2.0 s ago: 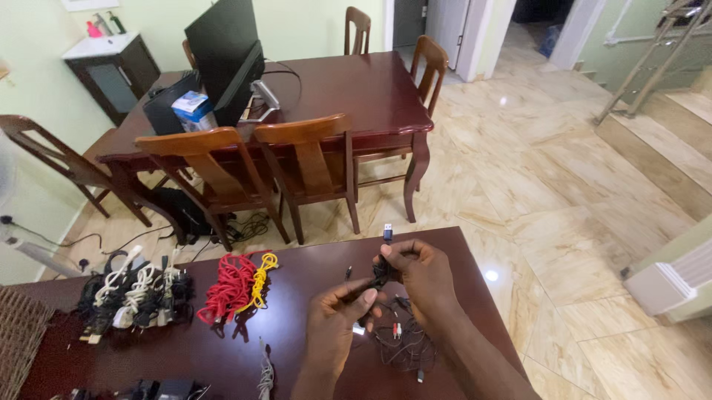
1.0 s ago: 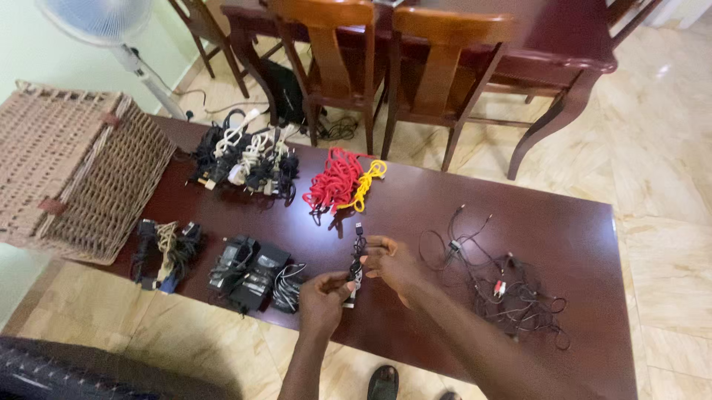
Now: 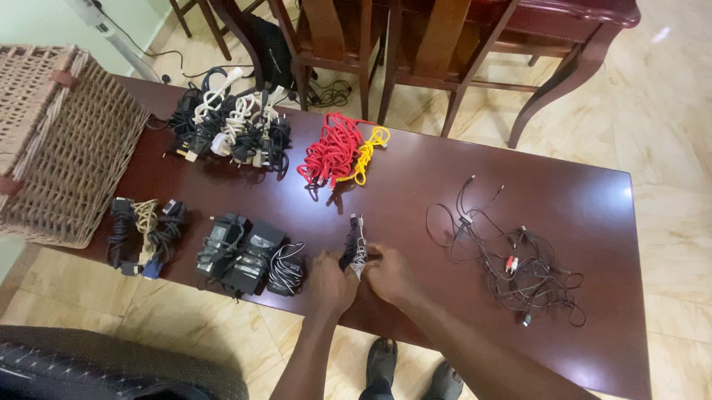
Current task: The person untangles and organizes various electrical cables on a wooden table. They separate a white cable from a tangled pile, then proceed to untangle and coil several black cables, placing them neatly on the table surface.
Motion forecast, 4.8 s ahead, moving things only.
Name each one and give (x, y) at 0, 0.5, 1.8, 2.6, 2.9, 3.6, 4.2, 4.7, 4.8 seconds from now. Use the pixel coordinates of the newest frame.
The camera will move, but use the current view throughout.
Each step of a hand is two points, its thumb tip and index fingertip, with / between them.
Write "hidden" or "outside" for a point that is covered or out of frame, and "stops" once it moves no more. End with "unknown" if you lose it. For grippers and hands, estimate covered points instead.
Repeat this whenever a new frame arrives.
short bundled black USB cable: (349, 250) (364, 232) (377, 255) stops
long thin black USB cable: (472, 230) (472, 230) (478, 248) (555, 217) (601, 208) (635, 218) (702, 218) outside (698, 230)
tangle of thin black cables with red and white plugs: (527, 276) (527, 276) (527, 276) (527, 276) (527, 276) (547, 294) (526, 277) stops
left hand: (349, 264)/(335, 254) (386, 249)/(376, 231) (464, 250)/(462, 255) (541, 171)/(545, 181) (536, 158)/(529, 165) (570, 268)/(558, 259) (519, 264)/(521, 256) (527, 237)/(516, 235) (529, 232)/(514, 232)
right hand: (364, 266)/(362, 247) (401, 255)/(403, 246) (472, 270)/(477, 250) (547, 246)/(545, 243) (615, 231)/(599, 232) (667, 186)/(639, 185) outside outside outside

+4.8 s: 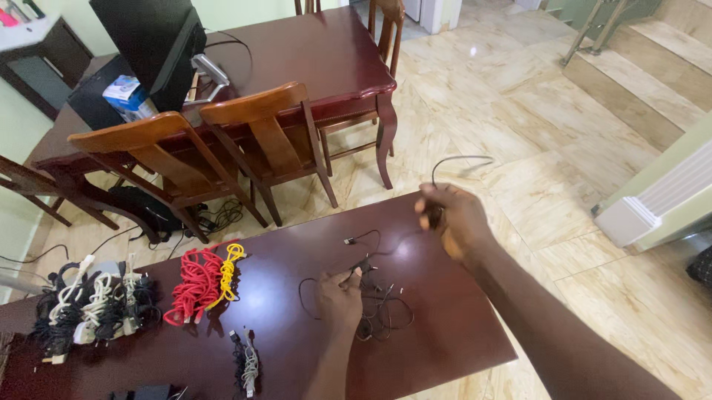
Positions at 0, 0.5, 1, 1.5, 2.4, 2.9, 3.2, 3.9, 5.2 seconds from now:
long thin black USB cable: (428, 220) (363, 265) (368, 270) (367, 266) (365, 260) (384, 241) (380, 240) (363, 202) (369, 216)
tangle of thin black cables with red and white plugs: (379, 306) (374, 301) (372, 302) (376, 314) (378, 315) (384, 311) (378, 321) stops
left hand: (358, 272)/(351, 276) (353, 260)/(356, 266) (341, 255)/(344, 265) (337, 248)/(337, 260) (332, 241)/(333, 243) (366, 309)/(364, 309) (366, 286)/(359, 274) (349, 240)/(365, 244) (358, 225)/(364, 217)
right hand: (433, 186)/(422, 190) (361, 281)/(367, 275) (394, 261)/(397, 259) (410, 261)/(411, 264) (374, 252)/(374, 258) (376, 236)/(374, 237) (382, 232)/(379, 233) (412, 253)/(410, 257) (376, 213)/(374, 226)

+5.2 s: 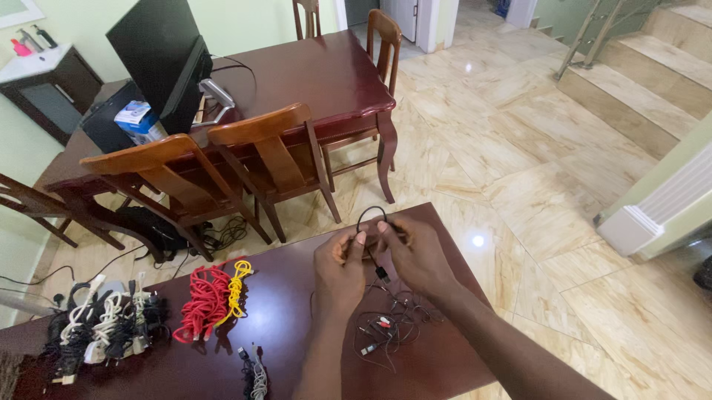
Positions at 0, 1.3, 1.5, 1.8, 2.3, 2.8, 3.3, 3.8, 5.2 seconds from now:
long thin black USB cable: (373, 228) (352, 236) (356, 236) (368, 227) (365, 236) (339, 233) (364, 256) (353, 237) (368, 280)
left hand: (363, 237)/(368, 229) (342, 219)/(355, 220) (349, 216)/(362, 216) (365, 234)/(376, 235) (363, 236)/(380, 234) (337, 227)/(342, 230) (363, 261)/(366, 273) (350, 239)/(355, 224) (368, 283)/(371, 272)
right hand: (379, 225)/(378, 238) (355, 260)/(358, 274) (359, 255)/(361, 274) (373, 241)/(368, 252) (369, 250)/(364, 275) (368, 270)/(379, 280) (378, 233)/(378, 230) (365, 247)/(361, 250) (374, 290)/(376, 298)

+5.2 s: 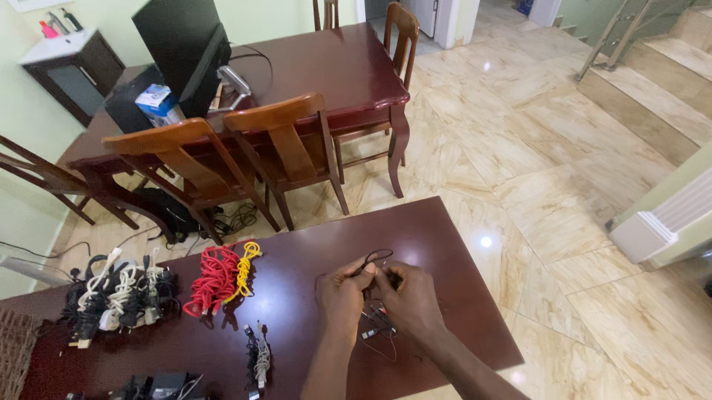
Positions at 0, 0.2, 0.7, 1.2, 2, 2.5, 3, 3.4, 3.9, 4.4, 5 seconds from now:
long thin black USB cable: (373, 266) (367, 267) (345, 254) (340, 261) (345, 263) (325, 251) (344, 255) (366, 256) (395, 258) (386, 264) (359, 267)
left hand: (372, 268)/(376, 258) (365, 269)/(368, 261) (344, 252)/(346, 243) (334, 266)/(337, 265) (341, 270)/(350, 257) (324, 252)/(322, 246) (342, 254)/(341, 246) (363, 261)/(370, 253) (391, 262)/(394, 251) (386, 275)/(386, 251) (364, 274)/(363, 259)
right hand: (377, 275)/(379, 283) (373, 282)/(374, 285) (363, 286)/(365, 294) (352, 258)/(364, 260) (337, 277)/(341, 288) (341, 296)/(341, 306) (370, 298)/(373, 304) (391, 256)/(393, 251) (393, 241)/(400, 262) (401, 265)/(391, 269) (381, 275)/(374, 280)

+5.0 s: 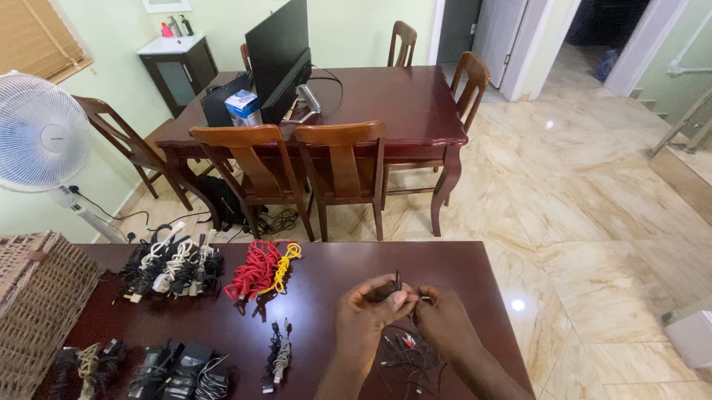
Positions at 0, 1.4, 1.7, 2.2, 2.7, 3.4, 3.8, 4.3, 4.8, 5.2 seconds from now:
long thin black USB cable: (395, 288) (391, 267) (423, 274) (426, 263) (412, 272) (398, 261) (402, 276) (429, 280) (412, 269) (403, 268)
left hand: (401, 294)/(401, 281) (395, 270)/(397, 257) (420, 287)/(432, 280) (432, 263)/(432, 254) (413, 271)/(414, 266) (400, 264)/(400, 257) (400, 276)/(403, 276) (423, 288)/(420, 271) (421, 273)/(421, 259) (413, 269)/(408, 263)
right hand: (414, 301)/(405, 304) (419, 310)/(421, 306) (442, 262)/(441, 266) (441, 267)/(446, 289) (430, 296)/(430, 309) (422, 306)/(427, 312) (426, 289)/(425, 287) (430, 262)/(437, 277) (426, 267)/(437, 294) (420, 283)/(433, 310)

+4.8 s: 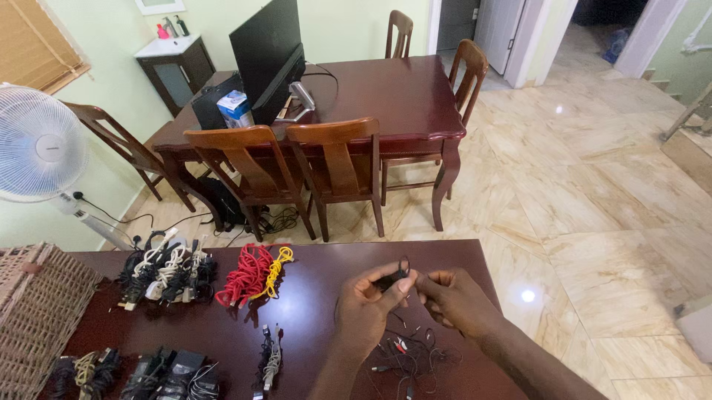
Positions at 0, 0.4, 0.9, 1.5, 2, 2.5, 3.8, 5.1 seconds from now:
long thin black USB cable: (399, 276) (389, 274) (386, 278) (398, 272) (398, 272) (396, 282) (392, 286) (406, 292)
left hand: (407, 280)/(408, 265) (398, 276)/(394, 269) (397, 280)/(392, 271) (398, 263)/(393, 261) (388, 260)/(392, 262) (388, 263)/(392, 268) (413, 286)/(396, 288) (414, 284)/(400, 285)
right hand: (414, 273)/(425, 301) (407, 291)/(421, 318) (410, 287)/(422, 315) (410, 294)/(400, 305) (403, 300)/(406, 330) (421, 287)/(422, 304) (417, 302)/(417, 295) (433, 290)/(434, 299)

